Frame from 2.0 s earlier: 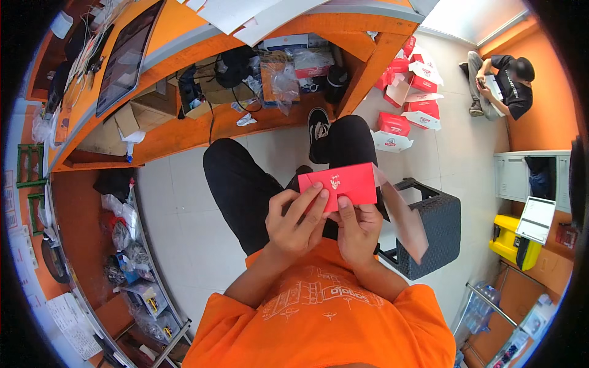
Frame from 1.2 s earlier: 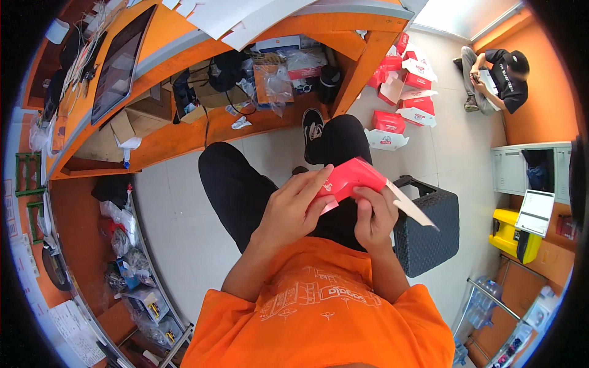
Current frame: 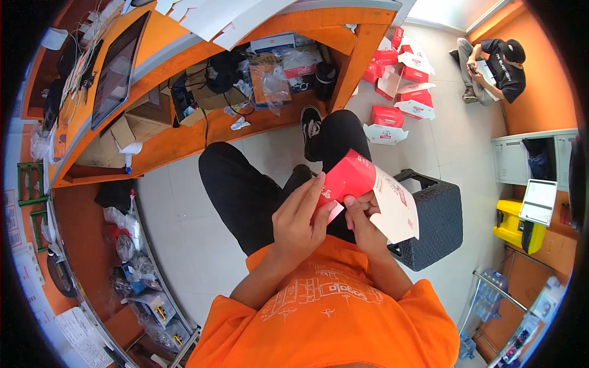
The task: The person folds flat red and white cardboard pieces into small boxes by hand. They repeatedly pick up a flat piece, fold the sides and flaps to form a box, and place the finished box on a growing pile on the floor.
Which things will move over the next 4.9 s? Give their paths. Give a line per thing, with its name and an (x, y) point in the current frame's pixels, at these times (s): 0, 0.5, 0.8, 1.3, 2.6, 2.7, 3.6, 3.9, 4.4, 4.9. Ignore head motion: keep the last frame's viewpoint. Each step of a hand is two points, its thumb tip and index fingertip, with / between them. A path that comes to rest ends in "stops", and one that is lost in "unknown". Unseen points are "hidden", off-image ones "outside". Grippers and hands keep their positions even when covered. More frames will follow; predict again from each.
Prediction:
red and white cardboard box: (366, 190) (366, 201) (375, 207) (415, 127) hidden hidden hidden hidden hidden hidden
red and white cardboard box: hidden hidden hidden hidden outside (264, 1) (298, 186) (295, 185) (291, 174) (295, 176)
left hand: (330, 199)/(320, 173) (330, 197)/(339, 174) (329, 213)/(333, 204) (265, 98)/(267, 87) outside (176, 6)/outside (298, 257)/(302, 238) (282, 236)/(253, 220) (311, 235)/(299, 206) (330, 189)/(320, 172)
right hand: (346, 198)/(353, 200) (335, 220)/(346, 183) (341, 233)/(353, 194) (389, 146)/(390, 139) (359, 171)/(361, 164) (357, 167)/(359, 159) (368, 193)/(366, 174) (349, 204)/(365, 164) (319, 230)/(329, 197) (357, 239)/(379, 213)

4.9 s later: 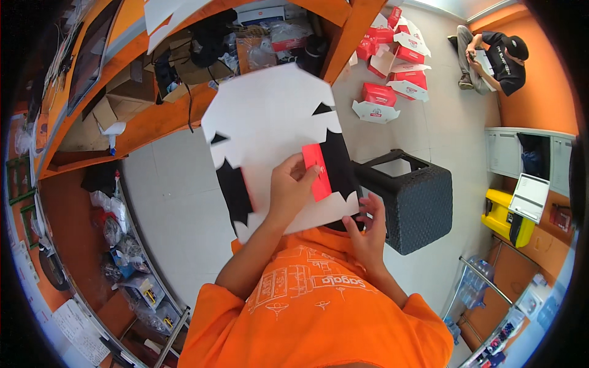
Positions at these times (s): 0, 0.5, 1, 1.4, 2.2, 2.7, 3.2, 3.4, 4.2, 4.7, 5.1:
red and white cardboard box: (279, 152) (246, 134) (209, 191) (230, 189) (235, 182) (238, 171) (261, 167) (284, 139) (321, 136) (336, 151) (341, 163)
left hand: (315, 167)/(305, 148) (278, 157)/(280, 149) (251, 203)/(271, 183) (297, 206)/(291, 182) (282, 184)/(259, 156) (294, 197)/(269, 144) (297, 186)/(288, 138) (260, 163)/(209, 140) (238, 166)/(256, 147) (269, 183)/(292, 167) (305, 184)/(307, 156)
right hand: (343, 220)/(367, 193) (327, 200)/(322, 185) (302, 215)/(294, 207) (312, 211)/(311, 195) (276, 218)/(270, 203) (296, 203)/(288, 180) (301, 172)/(311, 145) (331, 159)/(353, 137) (326, 165)/(320, 151) (325, 157)/(320, 142) (318, 183)/(315, 167)

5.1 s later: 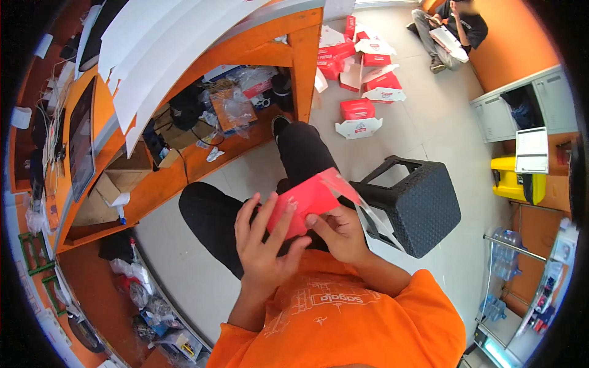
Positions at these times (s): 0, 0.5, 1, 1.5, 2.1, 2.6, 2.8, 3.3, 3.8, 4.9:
red and white cardboard box: (322, 201) (329, 199) (341, 202) (343, 203) (385, 128) (344, 91) stops
red and white cardboard box: hidden hidden hidden hidden hidden (182, 32) (169, 22) (212, 103) (271, 202) (271, 191)
left hand: (295, 227)/(289, 203) (293, 224)/(289, 199) (302, 223)/(295, 199) (305, 223)/(297, 203) (241, 169)/(231, 149) (142, 77)/(142, 72) (135, 59)/(129, 74) (233, 249)/(231, 248) (258, 257)/(224, 249) (307, 203)/(300, 190)
right hand: (308, 222)/(302, 208) (326, 218)/(324, 187) (331, 217)/(330, 212) (322, 220)/(326, 215) (396, 145)/(392, 133) (338, 156)/(340, 143) (343, 171)/(344, 160) (358, 169)/(350, 165) (323, 213)/(321, 193) (352, 242)/(366, 217)

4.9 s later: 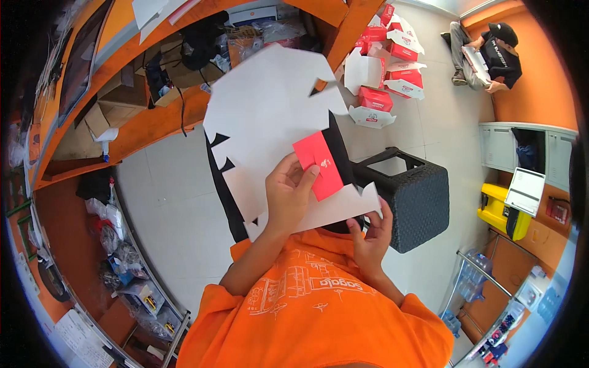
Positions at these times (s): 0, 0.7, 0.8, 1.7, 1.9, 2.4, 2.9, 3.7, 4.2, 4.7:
red and white cardboard box: (281, 147) (270, 184) (265, 182) (227, 151) (219, 159) (207, 171) (207, 163) (223, 176) (231, 180) (249, 159)
left hand: (318, 168)/(313, 153) (259, 184)/(270, 176) (257, 183)/(268, 176) (301, 181)/(293, 164) (297, 172)/(289, 154) (285, 161)/(278, 143) (278, 153)/(272, 136) (272, 152)/(266, 135) (274, 160)/(269, 141) (286, 161)/(279, 138)
right hand: (350, 220)/(370, 197) (313, 217)/(300, 206) (311, 216)/(298, 206) (269, 212)/(258, 190) (251, 217)/(233, 208) (247, 197)/(241, 186) (246, 188)/(246, 172) (262, 184)/(272, 170) (271, 187)/(278, 169) (291, 184)/(305, 171)

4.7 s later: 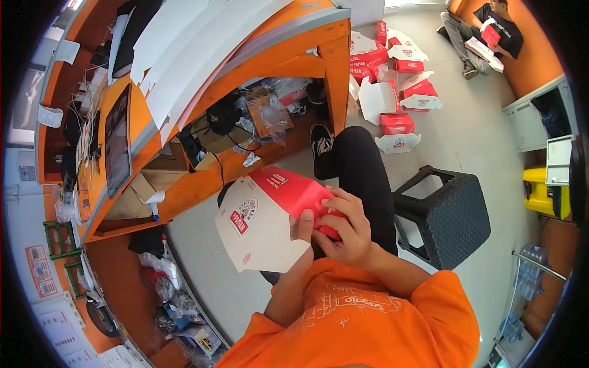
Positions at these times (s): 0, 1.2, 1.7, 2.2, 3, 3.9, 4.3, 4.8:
red and white cardboard box: (274, 216) (349, 180) (376, 187) (364, 215) (364, 209) (419, 197) (401, 64) (444, 75)
left hand: (307, 212)/(298, 193) (293, 215)/(279, 196) (303, 235)/(311, 224) (321, 242)/(330, 228) (325, 228)/(323, 200) (350, 225)/(338, 201) (198, 88)/(193, 76) (188, 86)/(184, 84)
right hand: (314, 231)/(321, 219) (382, 212)/(388, 192) (348, 199)/(346, 176) (343, 229)/(340, 220) (351, 228)/(354, 202) (410, 202)/(423, 182) (407, 102)/(409, 90) (373, 205)/(374, 199)

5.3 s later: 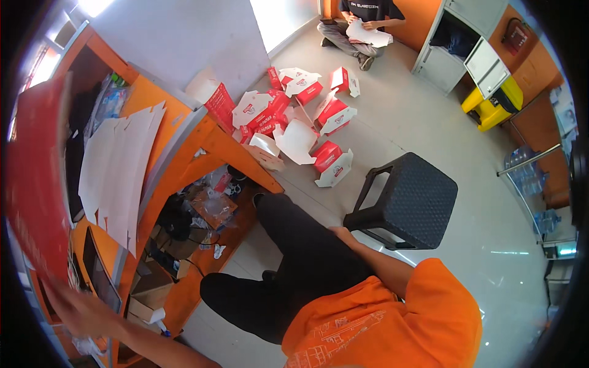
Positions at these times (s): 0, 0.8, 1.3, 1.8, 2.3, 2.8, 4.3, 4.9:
red and white cardboard box: (41, 175) (263, 274) (263, 267) (270, 259) (245, 268) (228, 302) (243, 304) (252, 256)
left hand: (60, 280)/(51, 279) (274, 320)/(236, 320) (305, 300)/(285, 288) (297, 265)/(285, 255) (254, 274)/(250, 262) (260, 295)/(259, 283) (275, 288)/(255, 274) (256, 287)/(222, 294)
right hand: (325, 235)/(324, 232) (308, 272)/(302, 252) (312, 296)/(297, 274) (337, 279)/(331, 252) (319, 276)/(300, 276) (295, 293)/(279, 292) (270, 292)/(254, 285) (293, 236)/(282, 226)

